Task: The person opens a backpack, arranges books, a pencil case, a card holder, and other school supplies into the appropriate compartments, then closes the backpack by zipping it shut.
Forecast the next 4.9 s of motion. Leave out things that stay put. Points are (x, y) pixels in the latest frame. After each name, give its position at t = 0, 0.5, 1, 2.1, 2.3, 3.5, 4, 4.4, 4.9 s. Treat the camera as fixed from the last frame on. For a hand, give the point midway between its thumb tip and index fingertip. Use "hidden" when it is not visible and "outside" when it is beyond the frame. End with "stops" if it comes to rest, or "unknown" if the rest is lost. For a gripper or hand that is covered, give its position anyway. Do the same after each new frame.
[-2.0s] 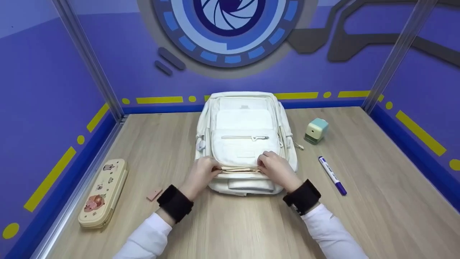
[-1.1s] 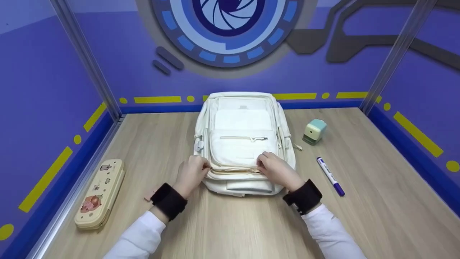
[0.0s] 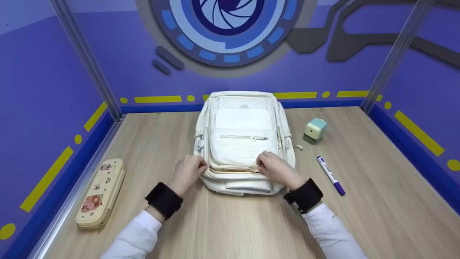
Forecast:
left hand: (210, 170) (208, 167) (203, 157) (203, 129) (203, 127) (203, 163) (176, 177) (123, 192) (97, 211)
right hand: (262, 169) (262, 170) (262, 170) (260, 170) (261, 170) (260, 167) (262, 154) (263, 143) (263, 136)

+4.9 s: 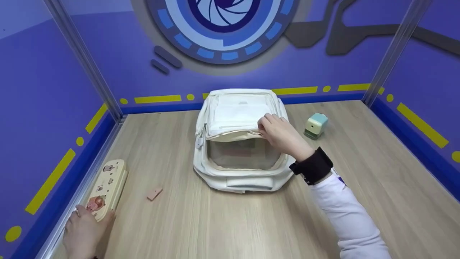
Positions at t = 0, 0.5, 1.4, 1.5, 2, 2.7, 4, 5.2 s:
cream cartoon pencil case: (103, 194) (105, 195) (178, 176) (189, 171) (213, 155) (225, 146) hidden hidden
left hand: (100, 212) (101, 214) (165, 192) (176, 189) (201, 170) (225, 149) (233, 136) (224, 144)
right hand: (263, 133) (263, 131) (263, 130) (262, 130) (264, 131) (265, 133) (265, 137) (264, 144)

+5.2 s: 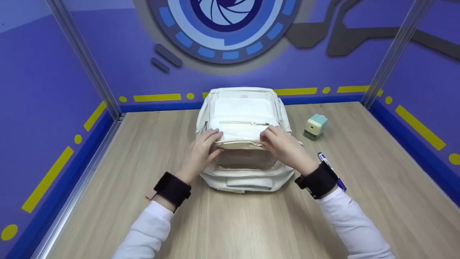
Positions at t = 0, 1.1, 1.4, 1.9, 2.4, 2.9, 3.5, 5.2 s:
mint and cream pencil sharpener: (316, 127) (316, 127) (316, 127) (316, 126) (316, 126) (308, 131) (282, 155) hidden
right hand: (265, 144) (310, 132) (322, 133) (322, 131) (321, 130) (315, 134) (288, 157) (269, 148)

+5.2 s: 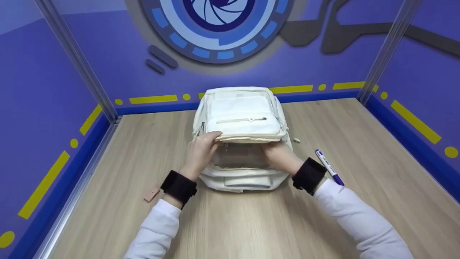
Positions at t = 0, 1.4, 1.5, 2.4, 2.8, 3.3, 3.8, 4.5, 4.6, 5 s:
left hand: (223, 141) (225, 160) (227, 162) (203, 130) (205, 129) (204, 138) (202, 153) (214, 174) (218, 176) (233, 177)
right hand: (266, 146) (264, 153) stops

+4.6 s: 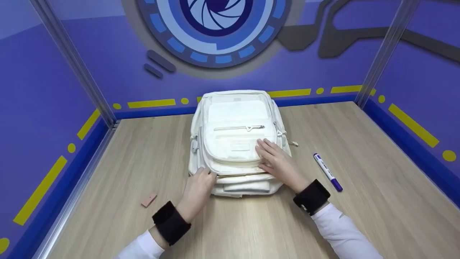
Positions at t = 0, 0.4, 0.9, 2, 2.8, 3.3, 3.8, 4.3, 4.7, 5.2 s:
left hand: (215, 180) (231, 182) (242, 182) (234, 153) stops
right hand: (260, 159) (260, 159) (260, 159) (261, 159) (246, 180) (250, 181) (264, 181) (283, 172) (288, 157) (288, 141)

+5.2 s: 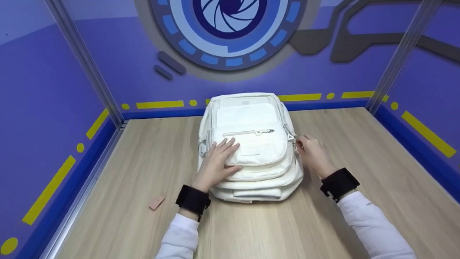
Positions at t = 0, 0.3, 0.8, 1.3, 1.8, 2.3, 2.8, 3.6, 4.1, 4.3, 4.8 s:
right hand: (299, 147) (296, 137) (292, 127) (291, 128) (286, 133) (288, 134) (292, 141) (293, 163) (281, 173) (272, 174) (256, 175)

